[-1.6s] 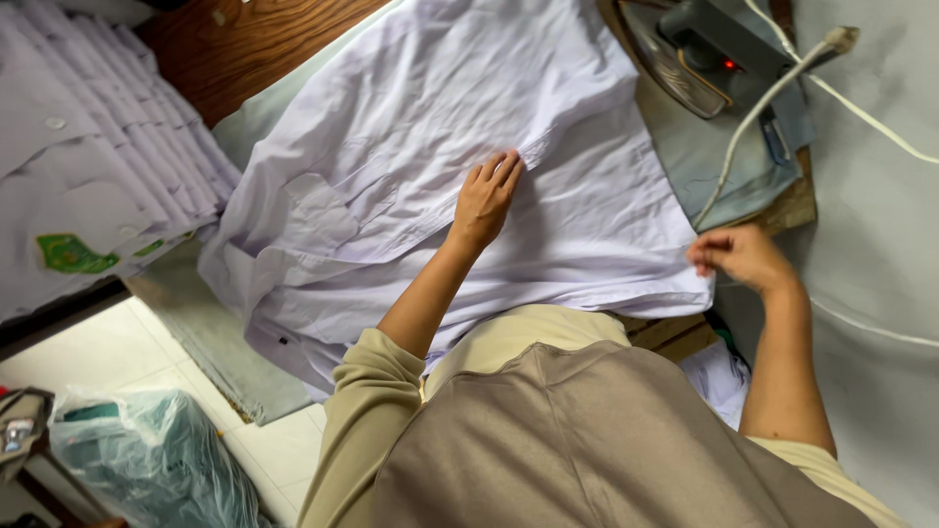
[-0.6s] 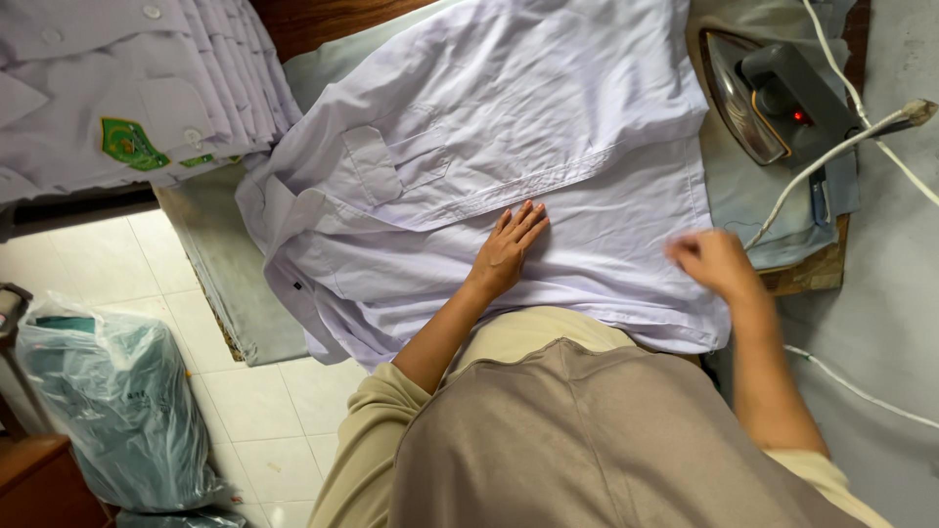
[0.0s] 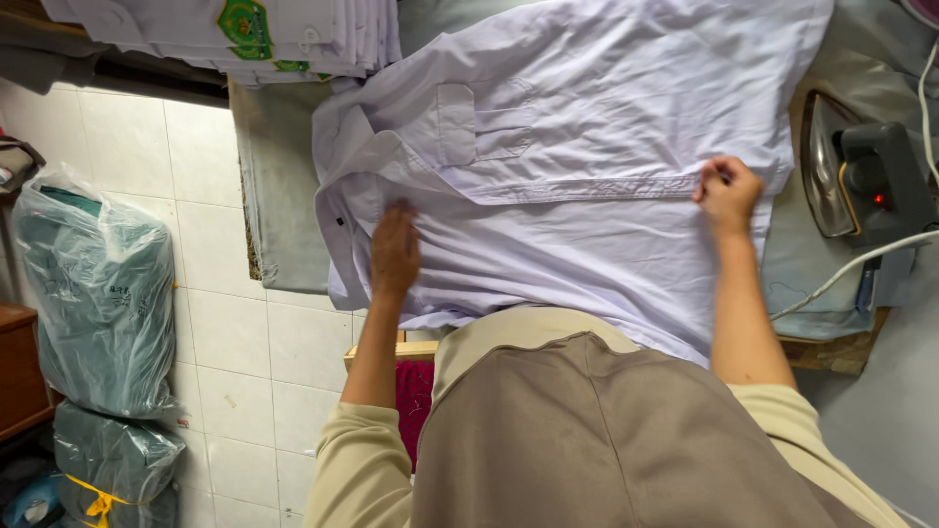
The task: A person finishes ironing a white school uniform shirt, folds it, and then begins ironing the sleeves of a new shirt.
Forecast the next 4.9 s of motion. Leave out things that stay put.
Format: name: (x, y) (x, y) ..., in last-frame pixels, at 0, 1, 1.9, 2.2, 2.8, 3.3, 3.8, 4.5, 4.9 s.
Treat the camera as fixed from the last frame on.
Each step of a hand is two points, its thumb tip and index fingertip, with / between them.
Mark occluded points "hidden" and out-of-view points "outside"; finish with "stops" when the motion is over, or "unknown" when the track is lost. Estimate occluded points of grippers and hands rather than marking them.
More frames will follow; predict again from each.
white uniform shirt: (565, 179) (585, 188) (596, 178) (600, 174) (556, 175) (562, 176) (554, 174) stops
left hand: (412, 240)/(416, 219) (402, 195)/(352, 164) unknown
right hand: (700, 170)/(702, 179) (659, 265)/(678, 281) (653, 271)/(665, 278) (672, 240)/(673, 250) (710, 166)/(711, 195) (725, 207)/(726, 191) (677, 219)/(676, 168) (720, 125)/(731, 122) unknown

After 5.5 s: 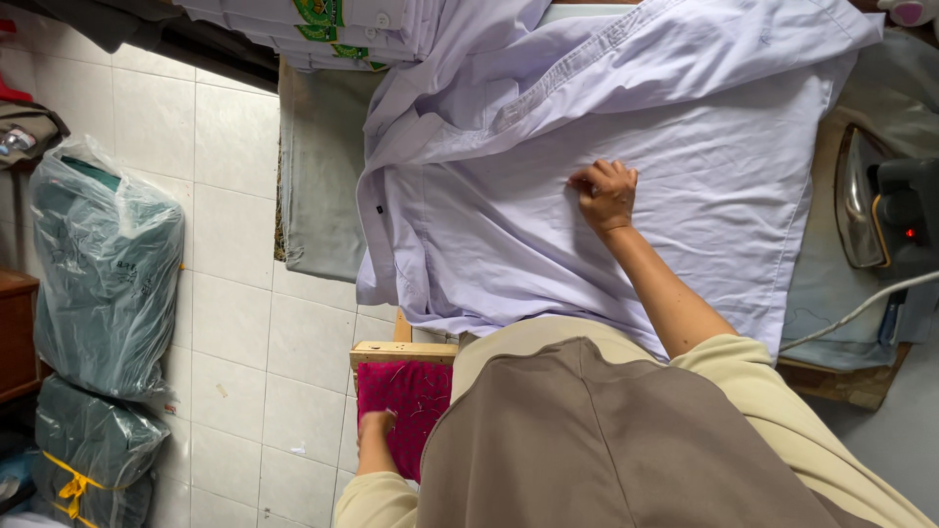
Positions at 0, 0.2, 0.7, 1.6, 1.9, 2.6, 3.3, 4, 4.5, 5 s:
white uniform shirt: (594, 169) (594, 169) (588, 198) (586, 197) (591, 194) (599, 179) (601, 168) (606, 166) (613, 153) (596, 157)
left hand: (412, 403)/(394, 413) (397, 388)/(368, 385) (399, 251)/(348, 248) (388, 276)/(381, 269) (386, 287)/(373, 279) (555, 238)/(573, 190) (560, 150)/(594, 104) (555, 98)/(575, 55) (638, 151)/(649, 141) (667, 152)/(701, 126)
right hand: (568, 183)/(576, 187) (637, 208)/(642, 217) (751, 347)/(768, 347) (713, 388)/(722, 393) (709, 396)/(725, 397) (729, 92)/(740, 96) (808, 83)/(798, 103) (725, 302)/(718, 319) (847, 225)/(879, 236) (910, 182)/(935, 219)

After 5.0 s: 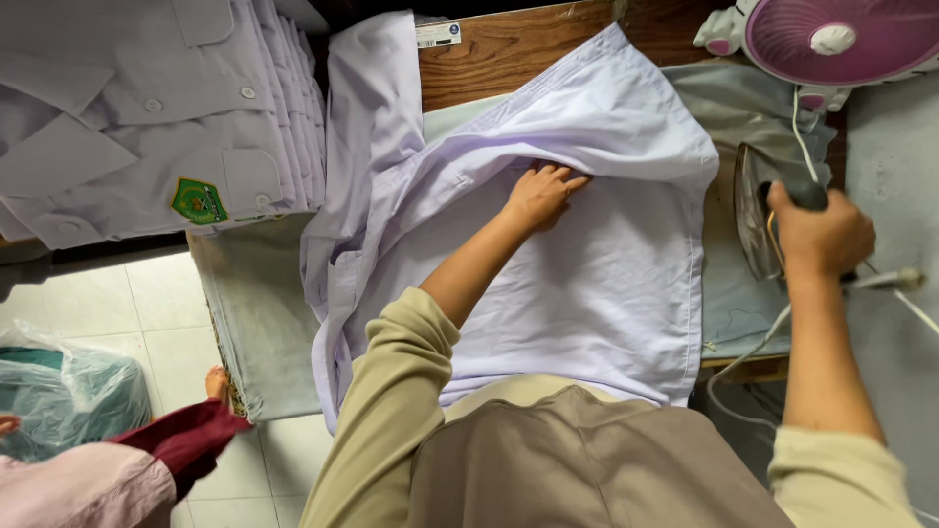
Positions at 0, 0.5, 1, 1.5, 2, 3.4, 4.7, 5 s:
white uniform shirt: (514, 227) (516, 229) (514, 233) (501, 246) (503, 251) (456, 260) stops
dark corded clothes iron: (788, 213) (699, 226) (670, 194) (611, 197) (529, 218) (381, 240) (329, 277) (391, 292)
left hand: (571, 213)/(593, 184) (558, 201)/(580, 168) (484, 251)/(462, 209) (393, 303)/(337, 278) (297, 303)/(282, 291) (275, 304)/(255, 285) (275, 348)/(283, 350) (279, 340)/(285, 337)
right hand: (780, 193)/(812, 219) (669, 214)/(716, 226) (638, 181)/(685, 189) (577, 208)/(620, 199) (498, 239)/(527, 219) (330, 267)/(361, 250) (294, 313)/(307, 284) (354, 328)/(372, 303)

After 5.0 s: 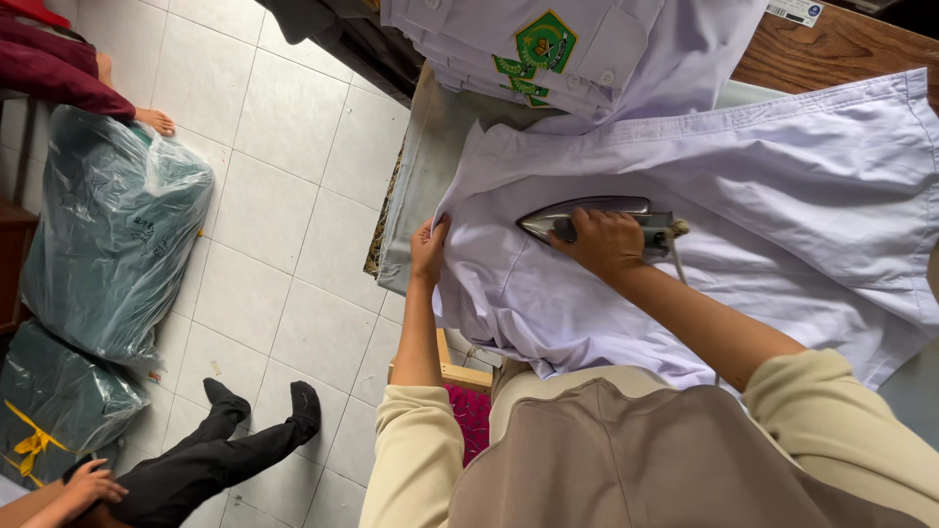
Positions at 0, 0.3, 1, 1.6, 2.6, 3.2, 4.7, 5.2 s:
white uniform shirt: (682, 235) (685, 235) (678, 234) (682, 233) (699, 243) (694, 255) (692, 247) (698, 243)
dark corded clothes iron: (594, 229) (532, 209) (543, 192) (649, 177) (757, 338) (927, 317) (834, 296) (628, 273)
left hand: (450, 218)/(453, 219) (445, 218)/(449, 221) (442, 217)/(445, 216) (490, 224)/(466, 221) (501, 198)/(490, 200) (489, 194)/(478, 189) (486, 187)/(474, 186) (489, 182)/(477, 185)
right hand: (547, 244)/(580, 230) (483, 226)/(512, 204) (503, 215)/(531, 194) (600, 177)/(643, 170) (716, 332)/(755, 354) (893, 280)/(936, 311) (789, 288)/(836, 306) (580, 293)/(610, 277)

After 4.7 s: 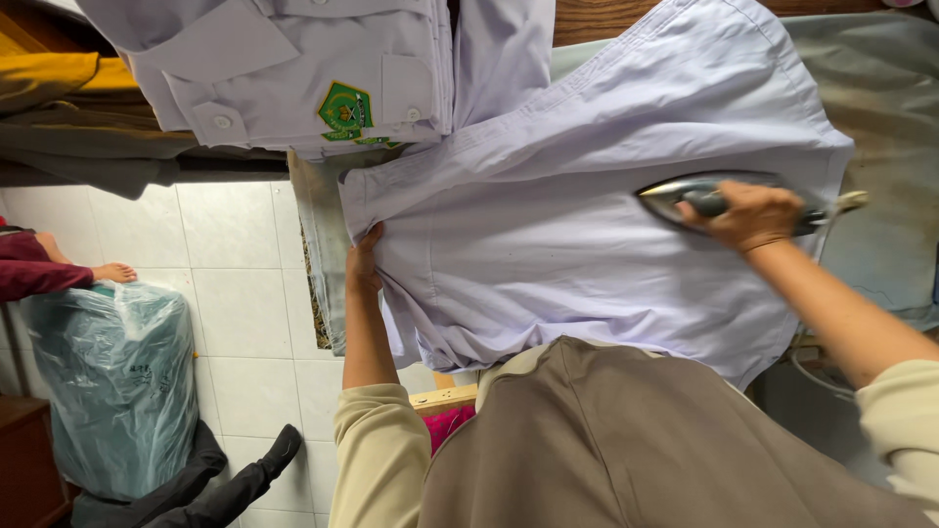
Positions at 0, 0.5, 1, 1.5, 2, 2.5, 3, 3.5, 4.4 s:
dark corded clothes iron: (722, 205) (538, 259) (765, 238) (566, 263) (708, 198) (728, 151) (627, 151) (542, 182) (763, 200)
right hand: (681, 214)/(729, 213) (505, 294)/(522, 270) (729, 228)/(781, 243) (532, 297)/(559, 283) (670, 199)/(718, 208) (672, 133)/(726, 145) (577, 166)/(619, 155) (511, 212)/(537, 187) (731, 180)/(782, 194)

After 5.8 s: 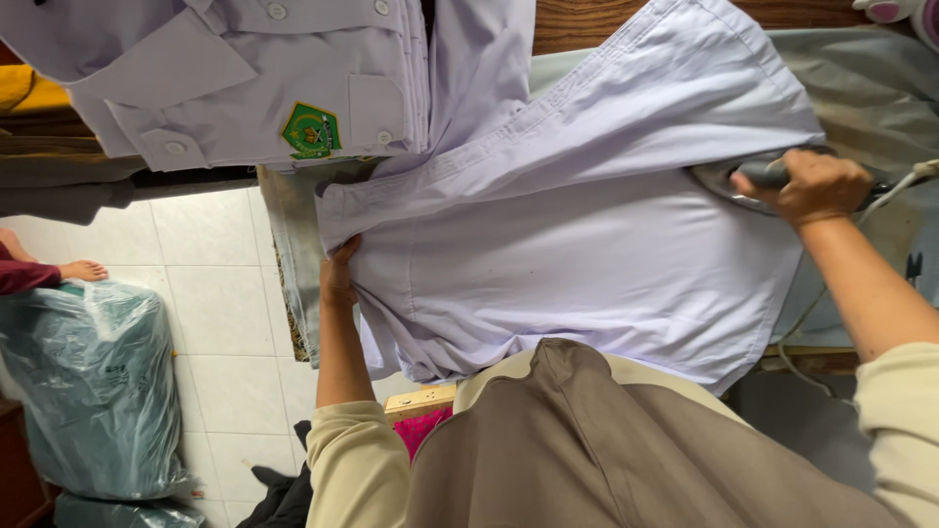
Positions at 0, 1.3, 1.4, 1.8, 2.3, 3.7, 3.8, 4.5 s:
white uniform shirt: (580, 205) (545, 214) (542, 215) (519, 230) (513, 237) (553, 244) (552, 246) (561, 243)
dark corded clothes iron: (782, 180) (433, 211) (417, 238) (391, 268) (367, 291) (480, 316) (534, 316) (465, 284)
left hand: (361, 247)/(353, 244) (382, 323)/(366, 313) (375, 333)/(363, 326) (337, 333)/(338, 325) (347, 345)/(351, 347) (356, 311)/(354, 314) (371, 312)/(362, 316) (356, 298)/(355, 300)
right hand: (733, 172)/(791, 182) (406, 247)/(427, 218) (396, 276)/(412, 249) (384, 312)/(385, 289) (360, 322)/(361, 308) (445, 345)/(471, 326) (500, 341)/(530, 329) (427, 314)/(452, 294)

